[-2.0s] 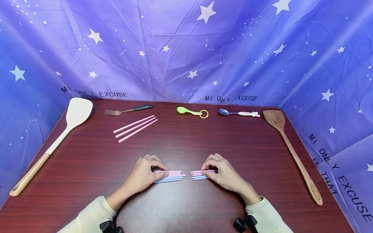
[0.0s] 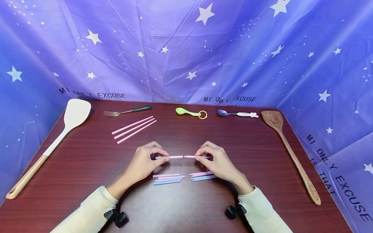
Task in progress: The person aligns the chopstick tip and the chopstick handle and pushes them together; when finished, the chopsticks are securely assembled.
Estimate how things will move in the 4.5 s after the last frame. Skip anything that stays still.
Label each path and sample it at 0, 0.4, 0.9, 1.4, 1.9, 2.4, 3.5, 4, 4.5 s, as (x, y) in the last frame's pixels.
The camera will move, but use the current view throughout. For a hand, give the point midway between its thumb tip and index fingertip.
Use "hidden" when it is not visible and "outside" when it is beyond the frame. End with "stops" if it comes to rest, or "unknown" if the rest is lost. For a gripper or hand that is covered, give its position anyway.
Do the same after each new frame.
right hand: (198, 159) (198, 160) (197, 159) (197, 159) (194, 159) (194, 160) (192, 163) (194, 166) (194, 167)

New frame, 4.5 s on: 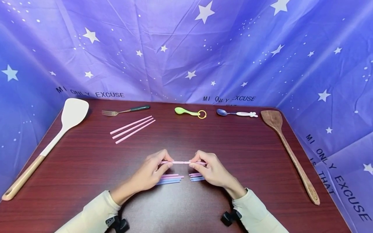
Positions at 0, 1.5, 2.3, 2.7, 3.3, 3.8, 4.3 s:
pink chopstick handle: (170, 162) (163, 160) (145, 144) (137, 139) (133, 138) stops
pink chopstick tip: (194, 163) (191, 160) (169, 139) (158, 131) (153, 127) stops
left hand: (175, 165) (156, 162) (138, 148) (132, 142) (127, 142) stops
right hand: (194, 167) (199, 162) (202, 171) (201, 176) stops

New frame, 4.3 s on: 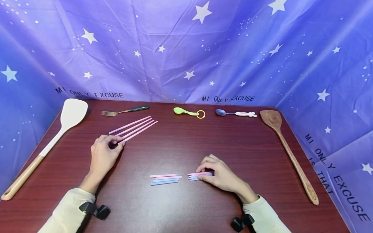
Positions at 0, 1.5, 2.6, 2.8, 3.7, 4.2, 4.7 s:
pink chopstick handle: (163, 175) (164, 174) (164, 149) (165, 149) (167, 151) stops
pink chopstick tip: (200, 173) (200, 173) (200, 153) (198, 150) (194, 151) (194, 152) (192, 155)
left hand: (123, 141) (167, 177) (166, 151) (167, 151) (169, 153) (171, 154) (173, 157)
right hand: (199, 176) (199, 175) (200, 155) (198, 152) (193, 153) (192, 155) (189, 157)

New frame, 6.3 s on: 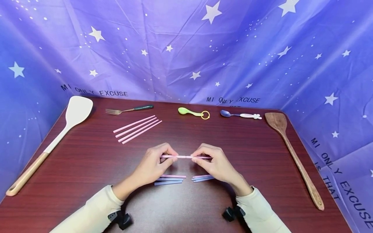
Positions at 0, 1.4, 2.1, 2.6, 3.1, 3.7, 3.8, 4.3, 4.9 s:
pink chopstick handle: (173, 157) (174, 159) (160, 157) (140, 144) (136, 139) stops
pink chopstick tip: (198, 157) (198, 159) (187, 156) (162, 134) (157, 129) (155, 128) (155, 128) (155, 128) (157, 131)
left hand: (179, 159) (182, 162) (154, 160) (133, 148) (131, 144) stops
right hand: (194, 160) (194, 163) (198, 159) (205, 164) (206, 173) (204, 177) stops

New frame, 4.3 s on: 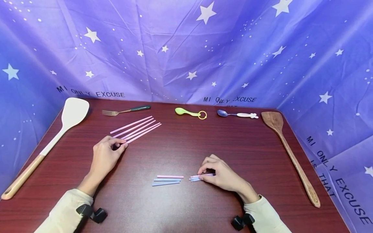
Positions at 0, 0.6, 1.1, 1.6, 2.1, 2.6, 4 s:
pink chopstick handle: (170, 177) (170, 177) (170, 177) (170, 177) (170, 177) (169, 177) (169, 154)
pink chopstick tip: (202, 175) (202, 175) (202, 175) (202, 175) (202, 175) (203, 175) (197, 156)
left hand: (127, 143) (126, 143) (127, 143) (158, 162) (171, 179) (170, 179) (169, 156)

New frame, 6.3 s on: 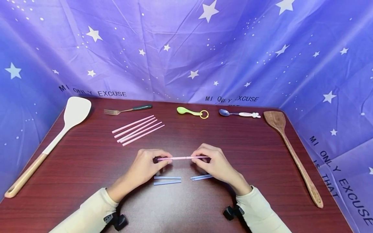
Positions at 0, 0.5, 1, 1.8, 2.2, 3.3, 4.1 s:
pink chopstick handle: (172, 158) (172, 159) (172, 160) (172, 159) (164, 157) (138, 144) (135, 142)
pink chopstick tip: (198, 157) (197, 157) (197, 158) (197, 157) (192, 155) (160, 134) (157, 131)
left hand: (174, 160) (175, 161) (176, 162) (173, 161) (157, 160) (131, 148) (130, 148)
right hand: (194, 161) (194, 161) (194, 162) (195, 161) (197, 158) (202, 177) (203, 179)

